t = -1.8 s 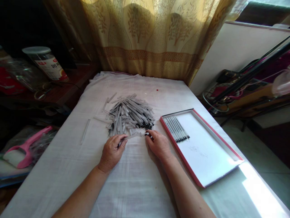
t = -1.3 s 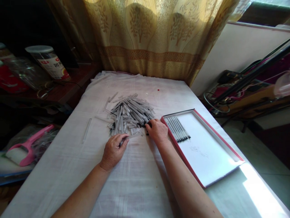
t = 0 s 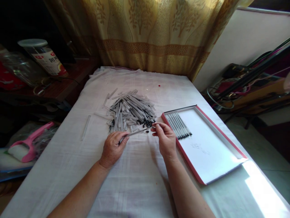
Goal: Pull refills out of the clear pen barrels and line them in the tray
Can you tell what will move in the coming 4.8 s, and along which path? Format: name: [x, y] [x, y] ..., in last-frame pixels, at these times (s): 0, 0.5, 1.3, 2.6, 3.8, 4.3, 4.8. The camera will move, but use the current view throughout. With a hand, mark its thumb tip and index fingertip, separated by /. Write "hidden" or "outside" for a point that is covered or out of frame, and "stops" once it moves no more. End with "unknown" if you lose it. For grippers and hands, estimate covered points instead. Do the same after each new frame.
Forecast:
left hand: [128, 137]/[129, 134] [128, 138]/[130, 134] [128, 138]/[130, 135] [129, 138]/[130, 136] [126, 138]/[125, 132] [126, 137]/[127, 136] [111, 126]/[112, 122]
right hand: [156, 124]/[154, 125] [149, 132]/[150, 120] [146, 134]/[142, 131] [145, 136]/[144, 134] [150, 132]/[149, 132] [149, 132]/[148, 132] [148, 133]/[148, 132]

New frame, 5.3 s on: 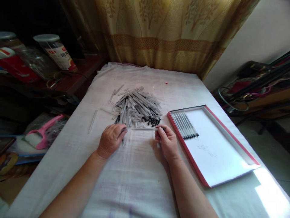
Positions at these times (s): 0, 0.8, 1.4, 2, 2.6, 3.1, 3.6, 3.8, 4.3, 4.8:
clear pen barrel: [142, 129] [140, 135] [140, 136] [198, 120] [191, 123] stops
clear pen barrel: hidden hidden hidden hidden hidden hidden [151, 115] [156, 117] [140, 126] [133, 127]
left hand: [126, 130]/[126, 128] [133, 136]/[134, 134] [133, 136]/[134, 135] [130, 132]/[132, 128] [127, 131]/[131, 129] [127, 130]/[130, 129] [128, 131]/[131, 130] [128, 132]/[131, 126] stops
right hand: [158, 128]/[156, 128] [149, 137]/[147, 136] [148, 137]/[145, 137] [203, 124]/[201, 122] [196, 128]/[193, 125] [152, 120]/[153, 120] [160, 117]/[159, 118] [172, 123]/[169, 122] [155, 119]/[152, 120] [157, 114]/[156, 115]

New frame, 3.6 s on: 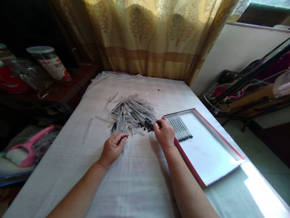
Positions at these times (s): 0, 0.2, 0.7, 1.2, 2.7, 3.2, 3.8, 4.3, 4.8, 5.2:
clear pen barrel: [147, 120] [152, 122] [137, 132] [130, 133] [131, 133] [121, 129] [122, 129] [128, 131] [130, 137] [131, 137]
thin black ink refill: hidden hidden hidden [145, 118] [138, 131] hidden hidden hidden hidden hidden
left hand: [125, 137]/[128, 136] [126, 138]/[128, 132] [127, 139]/[129, 135] [126, 138]/[128, 133] [125, 137]/[126, 134] [120, 133]/[120, 130] [120, 133]/[121, 129] [123, 136]/[126, 131] [128, 140]/[132, 136] [128, 141]/[132, 136]
right hand: [156, 122]/[155, 123] [167, 127]/[164, 126] [151, 124]/[148, 125] [152, 119]/[151, 120] [143, 132]/[144, 121] [138, 135]/[136, 132] [144, 130]/[141, 129] [152, 130]/[151, 129] [153, 131]/[152, 131] [153, 134]/[153, 132]

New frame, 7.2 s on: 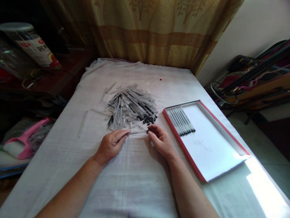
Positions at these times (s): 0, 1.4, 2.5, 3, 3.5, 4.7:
left hand: [126, 137]/[131, 132] [126, 134]/[125, 129] [125, 133]/[124, 131] [126, 133]/[125, 131] [131, 132]/[132, 126] [126, 135]/[128, 133]
right hand: [148, 132]/[146, 129] [150, 130]/[149, 129] [149, 128]/[150, 135] [150, 129]/[149, 132] [151, 129]/[150, 129] [152, 129]/[151, 131]

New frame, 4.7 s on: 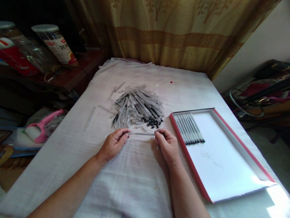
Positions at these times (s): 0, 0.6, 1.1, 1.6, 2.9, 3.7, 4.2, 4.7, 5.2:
clear pen barrel: [141, 134] [139, 137] [140, 133] [205, 125] [201, 127] stops
clear pen barrel: hidden hidden hidden hidden hidden [133, 125] [127, 126] stops
left hand: [128, 135]/[130, 133] [130, 136]/[132, 135] [128, 133]/[130, 125] [128, 135]/[130, 128] [127, 134]/[130, 130] [124, 134]/[125, 124] [121, 130]/[124, 126] stops
right hand: [156, 132]/[154, 135] [148, 139]/[144, 138] [152, 136]/[149, 134] [209, 129]/[207, 127] [149, 113]/[149, 113] [148, 128]/[146, 126] [151, 116]/[150, 112] [153, 114]/[151, 114] [153, 114]/[151, 114]

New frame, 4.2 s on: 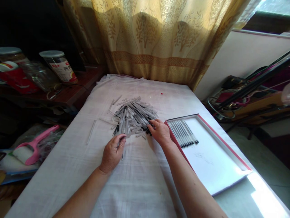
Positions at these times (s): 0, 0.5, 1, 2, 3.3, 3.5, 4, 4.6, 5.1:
clear pen barrel: [129, 136] [130, 135] [129, 136] [131, 136] [135, 138] [135, 140] [135, 141] [136, 141] [138, 143]
thin black ink refill: hidden [144, 119] [146, 120] [154, 129] hidden hidden hidden hidden hidden
small black end cap: hidden hidden hidden hidden [153, 132] [151, 134] [149, 139] [149, 139] [149, 142]
left hand: [124, 140]/[126, 136] [125, 140]/[126, 136] [125, 140]/[126, 137] [124, 140]/[126, 137] [128, 143]/[130, 139] [129, 143]/[131, 140] [130, 144]/[132, 141] stops
right hand: [149, 125]/[148, 122] [151, 123]/[149, 123] [151, 123]/[149, 123] [167, 124]/[165, 125] [153, 135]/[150, 132] [151, 135]/[149, 135] [150, 138]/[149, 136] [151, 140]/[148, 138] [150, 141]/[148, 142]

